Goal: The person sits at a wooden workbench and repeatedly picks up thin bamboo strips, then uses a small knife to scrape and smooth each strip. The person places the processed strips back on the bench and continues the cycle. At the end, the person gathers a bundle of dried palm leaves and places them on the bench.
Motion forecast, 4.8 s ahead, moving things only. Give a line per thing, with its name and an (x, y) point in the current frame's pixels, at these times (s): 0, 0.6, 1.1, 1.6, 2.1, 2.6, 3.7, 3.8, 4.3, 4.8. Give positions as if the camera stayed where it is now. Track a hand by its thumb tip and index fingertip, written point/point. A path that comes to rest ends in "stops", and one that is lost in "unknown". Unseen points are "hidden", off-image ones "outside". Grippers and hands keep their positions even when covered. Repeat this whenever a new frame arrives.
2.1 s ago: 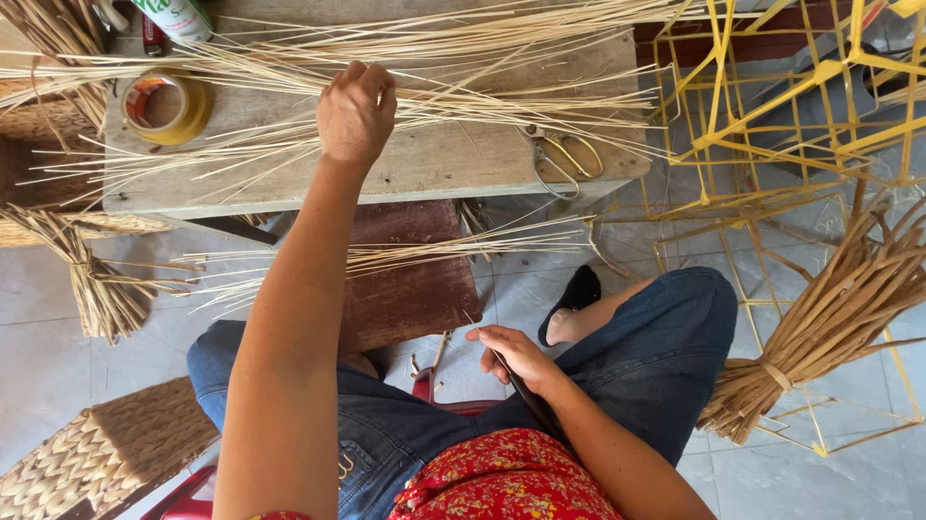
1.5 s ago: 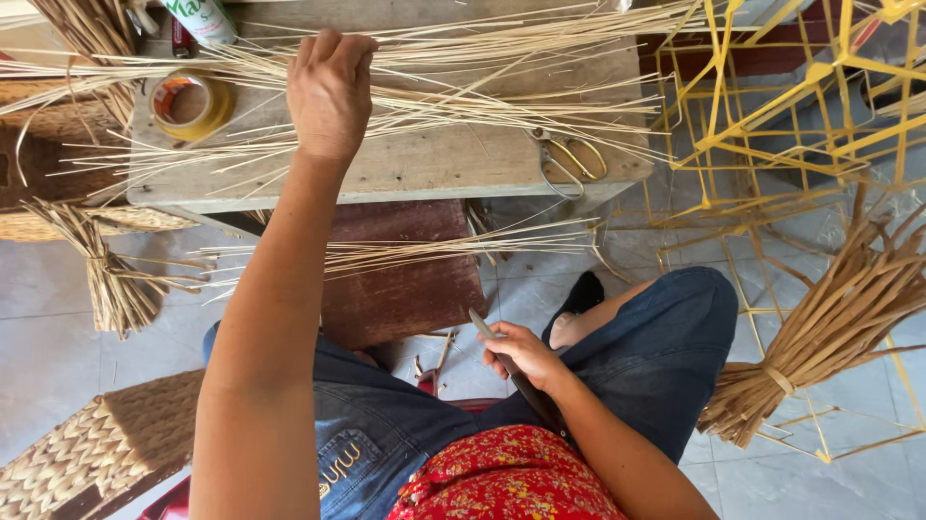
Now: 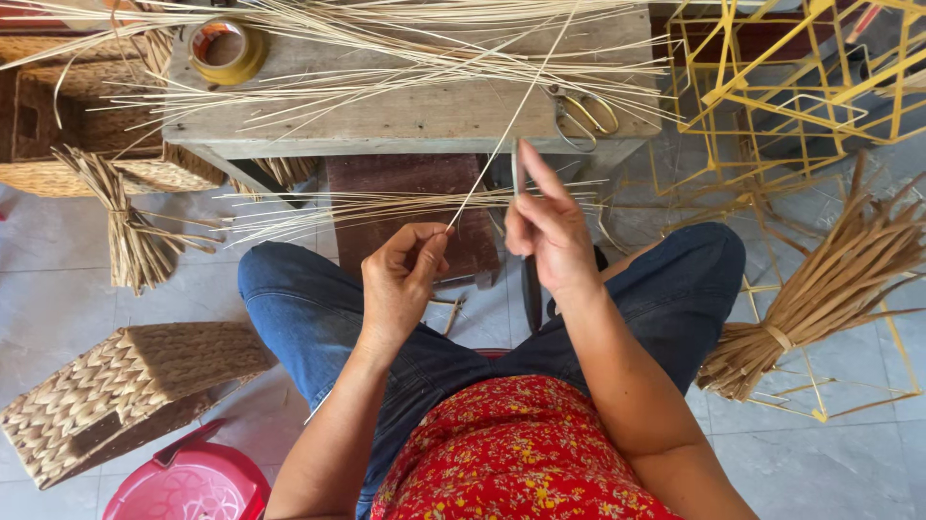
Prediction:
small black-handled knife: (527, 246) (569, 290) (567, 288) (725, 261) (555, 325) (674, 283) (618, 323) (619, 316) (649, 279) (608, 302)
thin bamboo strip: (466, 202) (490, 228) (504, 230) (499, 233) (533, 244) (518, 243) (547, 251) (554, 251) (591, 244) (572, 244)
left hand: (442, 236)/(447, 228) (462, 263)/(470, 255) (470, 279)/(477, 269) (469, 273)/(476, 263) (512, 271)/(519, 262) (495, 268)/(506, 265) (498, 294)/(508, 296) (498, 299)/(509, 300) (491, 303)/(502, 302) (527, 292)/(537, 271)
right hand: (522, 198)/(525, 146) (575, 240)/(525, 201) (579, 238)/(570, 176) (811, 201)/(811, 165) (540, 303)/(540, 238) (696, 243)/(734, 179) (641, 278)/(562, 233) (642, 263)/(567, 207) (668, 239)/(686, 173) (606, 272)/(612, 213)

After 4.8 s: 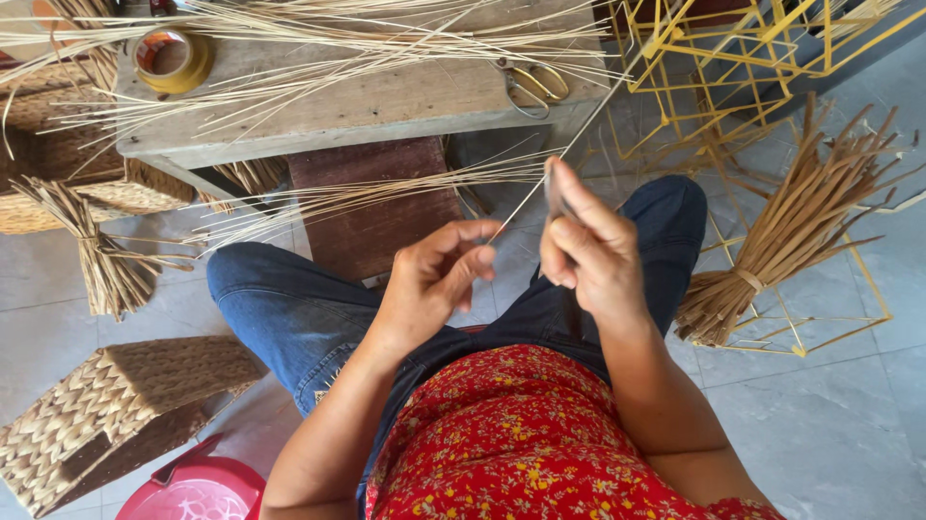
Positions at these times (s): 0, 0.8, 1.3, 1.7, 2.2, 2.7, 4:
small black-handled knife: (564, 253) (553, 282) (632, 247) (549, 290) (542, 303) (676, 242) (702, 230)
thin bamboo strip: (524, 201) (533, 175) (556, 189) (538, 172) (500, 154) (469, 176) (442, 162)
left hand: (486, 254)/(495, 233) (483, 210)/(498, 211) (492, 237)/(507, 231) (518, 195)/(539, 193) (487, 165)/(512, 172) (454, 195)/(463, 186) (329, 270)/(344, 266)
right hand: (559, 224)/(557, 165) (550, 252)/(526, 202) (655, 220)/(648, 150) (549, 262)/(521, 216) (535, 282)/(500, 247) (692, 182)/(699, 160) (732, 174)/(742, 140)

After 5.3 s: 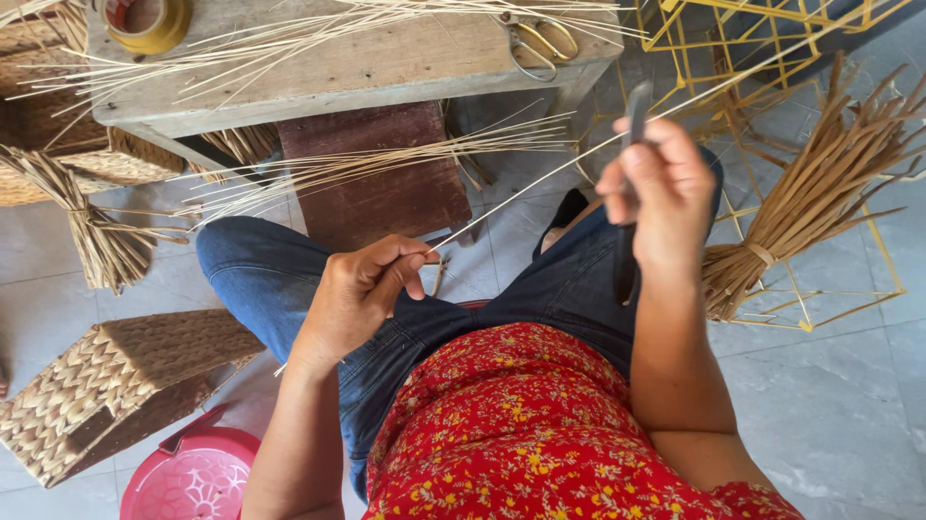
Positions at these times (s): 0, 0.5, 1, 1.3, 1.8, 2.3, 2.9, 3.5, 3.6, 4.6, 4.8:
small black-handled knife: (631, 195) (575, 225) (524, 216) (641, 182) (551, 214) (512, 220) (514, 227) (506, 228) (492, 238) (479, 247) (563, 209)
thin bamboo strip: (579, 157) (563, 163) (535, 166) (581, 155) (558, 164) (524, 173) (525, 176) (526, 169) (519, 168) (520, 166) (540, 172)
left hand: (418, 259)/(430, 257) (458, 241)/(467, 228) (442, 248)/(448, 248) (432, 262)/(442, 261) (450, 251)/(457, 245) (441, 251)/(450, 232) (470, 246)/(473, 250) (461, 250)/(456, 230) (466, 247)/(465, 232) (435, 267)/(437, 252) (414, 280)/(416, 265)
right hand: (632, 143)/(623, 125) (558, 192)/(549, 159) (514, 211)/(504, 181) (633, 142)/(638, 105) (534, 204)/(528, 172) (505, 217)/(489, 195) (502, 220)/(489, 200) (495, 224)/(476, 203) (480, 239)/(466, 213) (472, 247)/(458, 223) (546, 186)/(534, 166)

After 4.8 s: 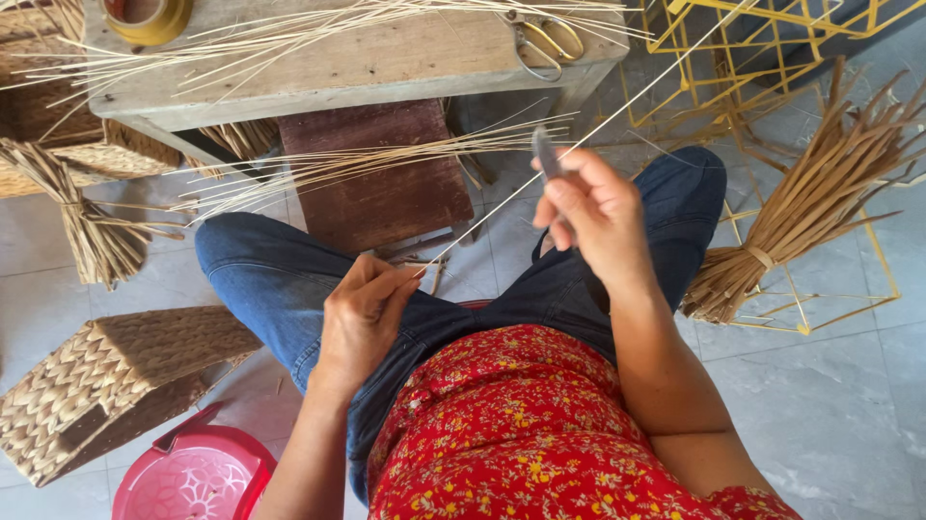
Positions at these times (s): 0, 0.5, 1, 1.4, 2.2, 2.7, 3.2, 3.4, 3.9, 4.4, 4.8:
small black-handled knife: (566, 209) (496, 230) (562, 204) (526, 209) (662, 195) (606, 238) (559, 212) (611, 196) (723, 183) (499, 243) (587, 209)
thin bamboo strip: (543, 172) (511, 171) (509, 193) (481, 215) (450, 212) (424, 214) (507, 193) (505, 195) (430, 213) (507, 200) (516, 192)
left hand: (415, 278)/(417, 264) (447, 248)/(448, 228) (399, 298)/(415, 299) (411, 281)/(420, 262) (349, 263)/(361, 255) (386, 249)/(403, 248) (412, 261)/(431, 267) (390, 266)/(408, 269) (348, 268)/(368, 271) (441, 248)/(458, 253) (419, 255)/(435, 261)
right hand: (549, 186)/(537, 166) (481, 228)/(470, 202) (546, 172)/(537, 158) (516, 195)/(503, 183) (665, 140)/(658, 127) (595, 193)/(587, 149) (545, 186)/(542, 162) (603, 155)/(600, 132) (758, 118)/(759, 103) (485, 241)/(472, 211) (574, 174)/(568, 154)

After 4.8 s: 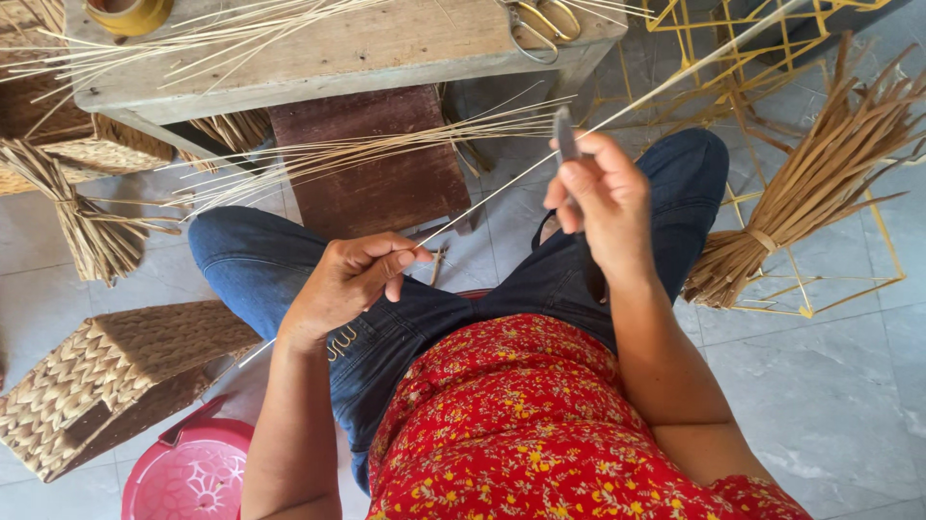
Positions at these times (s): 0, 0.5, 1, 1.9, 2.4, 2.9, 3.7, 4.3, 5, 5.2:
small black-handled knife: (579, 202) (717, 179) (509, 230) (613, 201) (520, 218) (578, 198) (484, 238) (631, 189) (528, 212) (518, 229)
thin bamboo strip: (506, 186) (472, 218) (551, 170) (522, 154) (558, 149) (549, 152) (543, 152) (505, 162) (373, 99) (350, 116)
left hand: (409, 252)/(426, 257) (363, 269)/(382, 271) (448, 238)/(469, 234) (426, 228)/(440, 225) (439, 230)/(451, 220) (424, 247)/(437, 244) (448, 229)/(460, 218) (306, 244)/(318, 236) (307, 118)/(313, 114) (284, 124)/(289, 123)
right hand: (565, 166)/(558, 146) (746, 117)/(750, 99) (503, 225)/(490, 187) (603, 153)/(607, 106) (507, 209)/(499, 176) (563, 160)/(556, 140) (478, 231)/(469, 201) (628, 136)/(629, 118) (513, 161)/(501, 149) (499, 175)/(487, 169)

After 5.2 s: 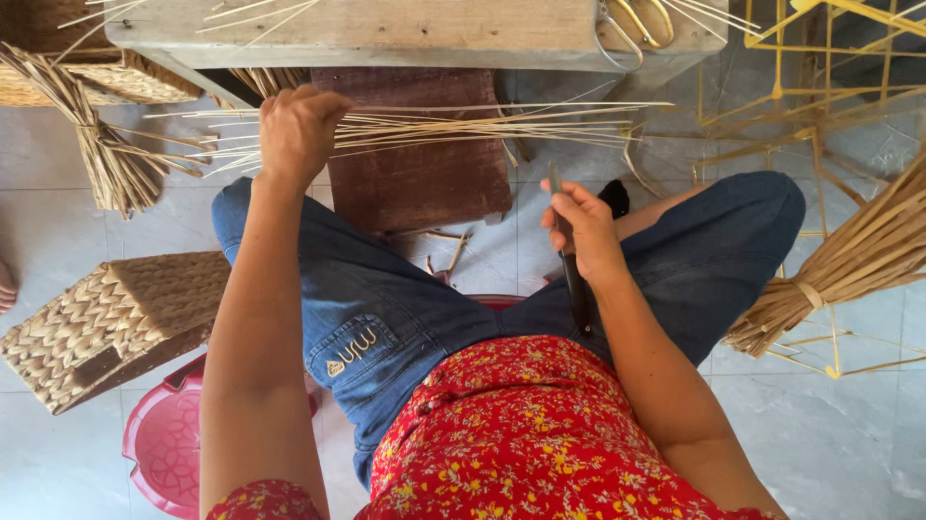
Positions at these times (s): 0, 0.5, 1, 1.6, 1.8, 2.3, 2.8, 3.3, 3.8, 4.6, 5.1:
small black-handled knife: (567, 253) (559, 246) (545, 241) (536, 238) (536, 242) (534, 237) (544, 232) (590, 230) (636, 220) (740, 203) (620, 243)
thin bamboo strip: hidden hidden hidden hidden hidden outside (448, 44) (513, 171) (522, 211) (517, 235) (497, 201)
left hand: (343, 108)/(348, 107) (348, 114)/(351, 110) outside outside outside outside (429, 62)/(439, 75) (480, 192)/(489, 199) (462, 237)/(471, 242) (471, 246)/(485, 243) (476, 218)/(480, 205)
right hand: (557, 195)/(545, 186) (543, 191)/(531, 186) (526, 193)/(514, 187) (516, 192)/(505, 186) (516, 192)/(505, 187) (515, 190)/(502, 186) (526, 191)/(514, 166) (578, 197)/(576, 141) (636, 178)/(633, 145) (770, 159)/(776, 123) (616, 232)/(658, 150)

